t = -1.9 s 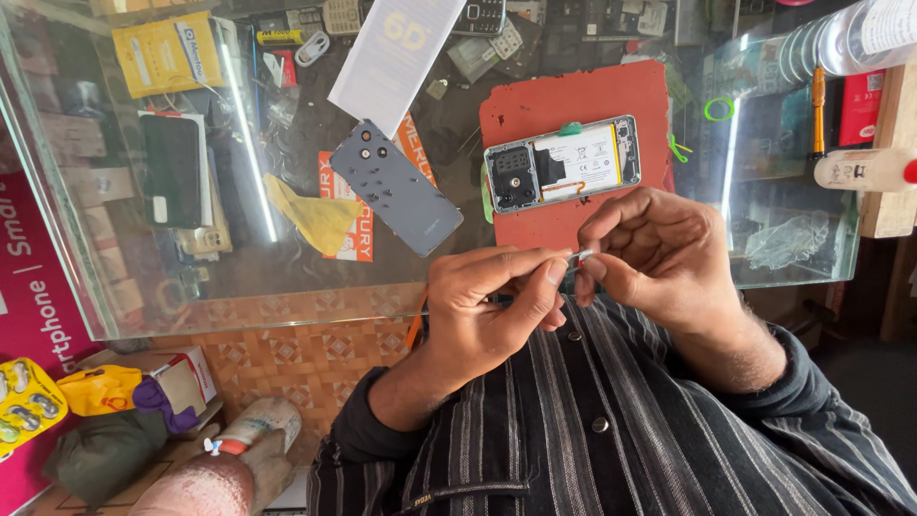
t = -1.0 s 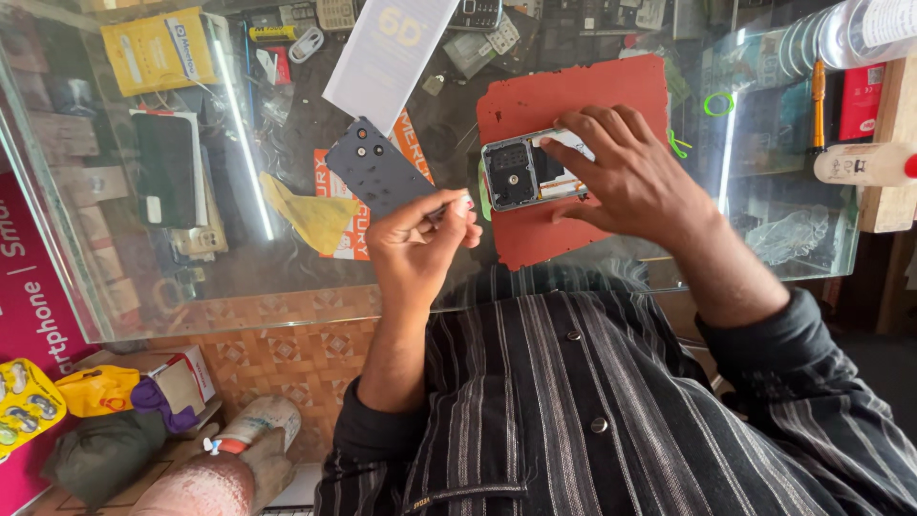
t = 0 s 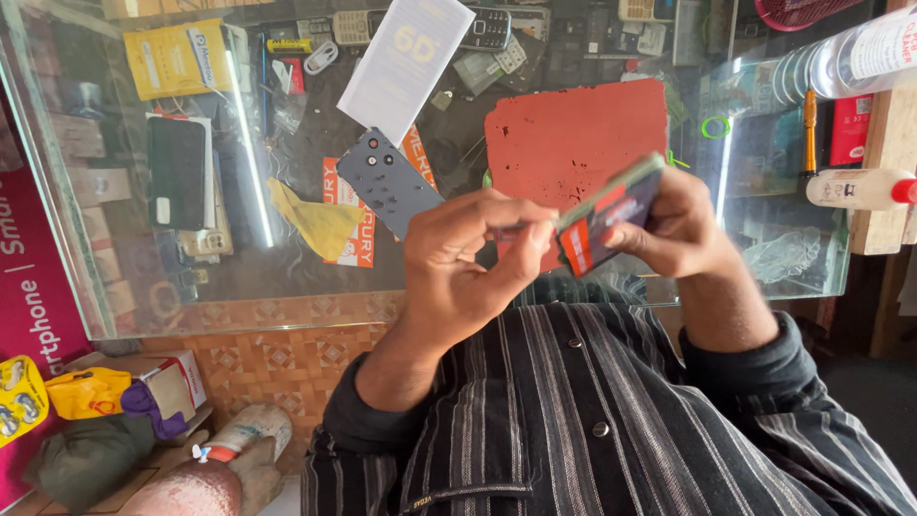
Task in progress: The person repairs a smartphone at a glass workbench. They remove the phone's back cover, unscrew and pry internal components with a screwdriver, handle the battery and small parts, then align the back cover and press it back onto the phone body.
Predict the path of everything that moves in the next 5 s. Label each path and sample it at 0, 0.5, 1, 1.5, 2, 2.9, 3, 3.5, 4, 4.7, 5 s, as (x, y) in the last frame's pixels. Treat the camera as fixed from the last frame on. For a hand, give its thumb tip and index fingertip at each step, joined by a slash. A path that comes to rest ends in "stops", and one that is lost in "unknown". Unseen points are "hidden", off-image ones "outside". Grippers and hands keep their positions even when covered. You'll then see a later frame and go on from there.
opened smartphone with exposed battery: (609, 215) (609, 233) (603, 230) (600, 230) (587, 230) (570, 230) (549, 253) (523, 265) (521, 270) (494, 249) (477, 212)
small SIM card tray: (553, 222) (554, 244) (547, 239) (544, 234) hidden hidden hidden hidden hidden hidden hidden
left hand: (544, 233)/(549, 215) (536, 245)/(546, 234) (525, 253)/(530, 238) (531, 248)/(536, 231) (523, 252)/(517, 236) (490, 264)/(498, 251) (485, 268)/(492, 259) (466, 284)/(472, 277) (467, 293)/(468, 288) (406, 266)/(426, 266) (361, 190)/(385, 183)
right hand: (611, 237)/(601, 189) (619, 252)/(613, 211) (608, 251)/(602, 209) (602, 250)/(602, 219) (589, 251)/(589, 213) (574, 260)/(568, 207) (569, 273)/(557, 227) (550, 283)/(537, 246) (547, 286)/(536, 257) (534, 274)/(519, 237) (508, 239)/(509, 205)

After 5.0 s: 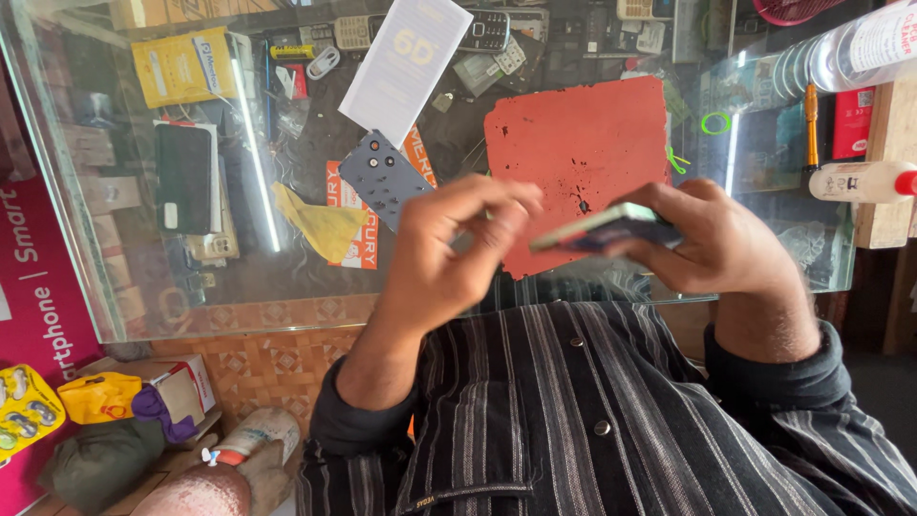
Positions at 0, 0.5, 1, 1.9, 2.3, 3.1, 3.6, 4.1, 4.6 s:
opened smartphone with exposed battery: (605, 231) (546, 187) (552, 191) (527, 217) (533, 223) stops
orange precision screwdriver: (811, 125) (811, 125) (811, 125) (811, 125) (811, 125) (811, 125) (696, 219) (628, 263) (549, 314)
left hand: (512, 214)/(528, 208) (518, 232)/(490, 175) (487, 216)/(468, 169) (505, 239)/(496, 199) (427, 223)/(425, 207) (402, 219)/(397, 224) (477, 262)/(455, 249) (510, 274)/(475, 253) (520, 282)/(490, 264)
right hand: (612, 252)/(614, 221) (533, 205)/(520, 175) (565, 175)/(560, 153) (544, 240)/(539, 185) (554, 233)/(551, 198) (685, 209)/(698, 193) (701, 208)/(711, 197) (569, 278)/(588, 277) (550, 300)/(600, 311)

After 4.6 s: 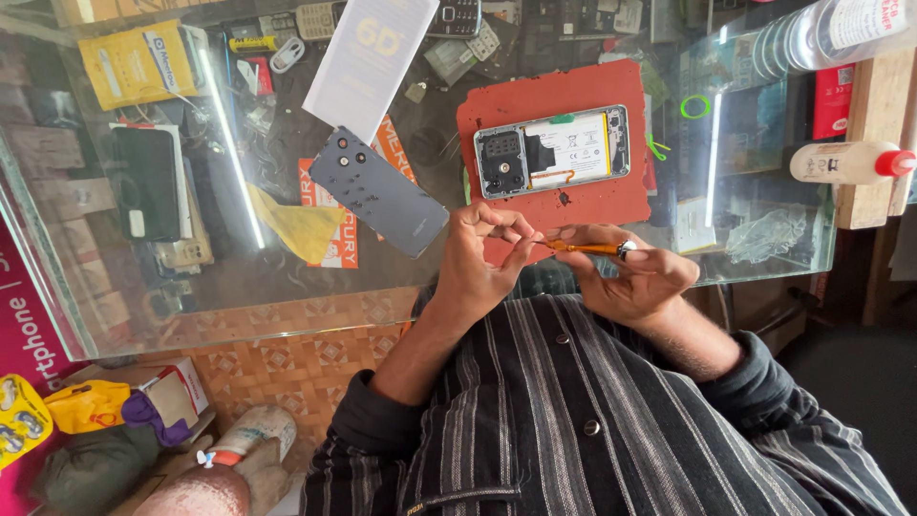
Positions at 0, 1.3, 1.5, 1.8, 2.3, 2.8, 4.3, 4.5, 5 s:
orange precision screwdriver: (585, 248) (547, 189) (539, 186) (540, 185) (539, 190) (541, 188) (606, 158) (596, 164) (613, 157)
left hand: (532, 236)/(497, 215) (516, 199)/(502, 167) (519, 201)/(499, 150) (516, 202)/(510, 154) (513, 200)/(508, 157) (522, 198)/(509, 156) (538, 170)/(525, 127) (479, 170)/(468, 148) (560, 160)/(564, 136)
right hand: (569, 252)/(629, 258) (533, 192)/(572, 182) (523, 198)/(552, 183) (524, 190)/(557, 177) (519, 196)/(544, 183) (517, 195)/(554, 180) (593, 173)/(630, 119) (596, 183)/(613, 133) (608, 165)/(607, 147)

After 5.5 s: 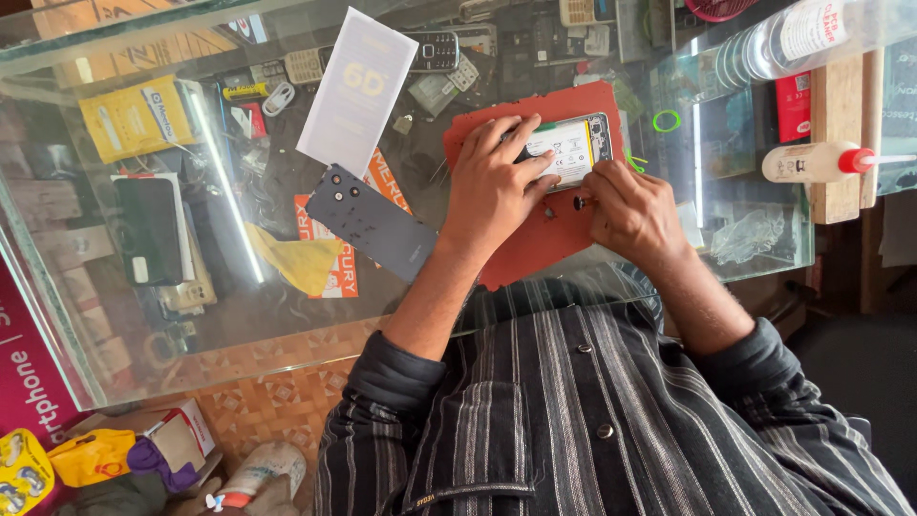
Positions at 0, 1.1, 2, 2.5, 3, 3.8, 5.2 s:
orange precision screwdriver: (582, 204) (642, 122) (646, 115) (588, 123) (587, 132) (590, 108) (601, 163)
left hand: (553, 179)/(550, 153) (529, 176)/(542, 155) (528, 181)/(543, 160) (530, 175)/(546, 158) (529, 179)/(544, 156) (531, 177)/(547, 159) (534, 195)/(525, 141)
right hand: (599, 192)/(583, 183) (609, 106)/(644, 90) (626, 89)/(647, 78) (588, 140)/(567, 118) (574, 148)/(561, 125) (557, 126)/(571, 112) (571, 190)/(603, 171)

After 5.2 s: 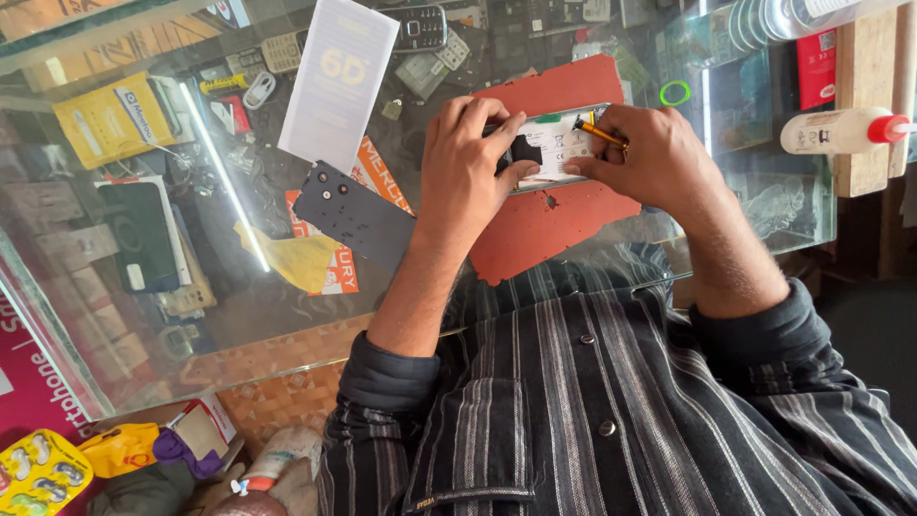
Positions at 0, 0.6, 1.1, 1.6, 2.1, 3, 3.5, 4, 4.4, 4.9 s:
orange precision screwdriver: (603, 135) (608, 148) (607, 137) (555, 132) (618, 138) (673, 153) (600, 216) (553, 224) (540, 131) (544, 131)
left hand: (534, 173)/(521, 117) (538, 199)/(523, 116) (538, 173)/(524, 101) (353, 210)/(346, 197) (352, 198)/(346, 194) (408, 188)/(389, 192) (535, 219)/(497, 213) (521, 208)/(488, 194) (495, 156)/(492, 130) (500, 160)/(501, 141)
right hand: (573, 165)/(606, 143) (578, 173)/(601, 163) (576, 163)/(601, 146) (544, 180)/(530, 99) (585, 161)/(601, 119) (625, 157)/(649, 145) (582, 223)/(656, 219) (551, 213)/(564, 222) (542, 136)/(555, 119) (538, 134)/(558, 114)

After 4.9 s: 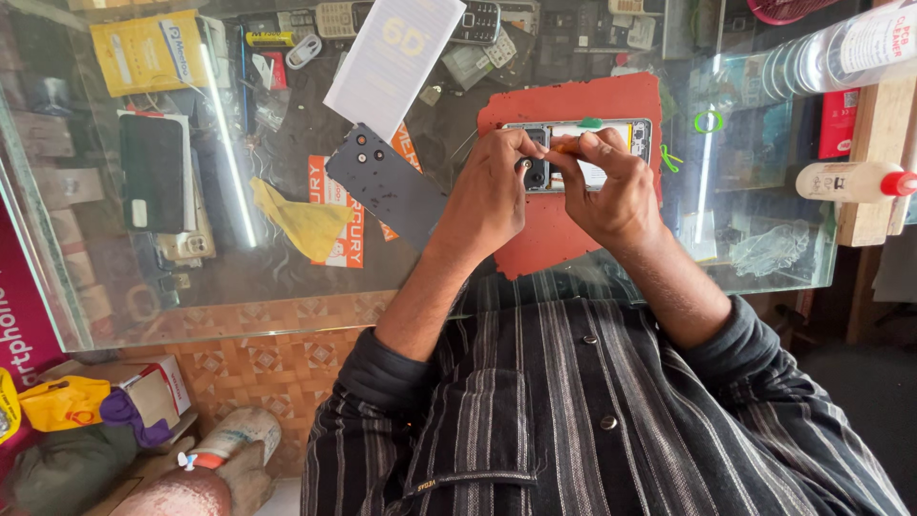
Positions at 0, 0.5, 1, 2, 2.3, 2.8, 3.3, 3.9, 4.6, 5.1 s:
orange precision screwdriver: (570, 146) (569, 142) (565, 147) (570, 138) (582, 177) (563, 190) (649, 186) (645, 188) (714, 188) (698, 235)
left hand: (521, 169)/(527, 149) (387, 162)/(388, 150) (354, 185)/(346, 181) (506, 187)/(477, 173) (526, 189)/(493, 174) (536, 191)/(501, 176) (575, 193)/(608, 166) (569, 196)/(600, 170) (587, 190)/(588, 174) (585, 188)/(574, 174)
right hand: (563, 150)/(589, 131) (556, 150)/(588, 129) (542, 150)/(583, 125) (553, 140)/(588, 116) (560, 185)/(626, 164) (559, 198)/(592, 184) (646, 191)/(682, 178) (642, 192)/(682, 184) (693, 190)/(763, 190) (677, 240)/(745, 229)

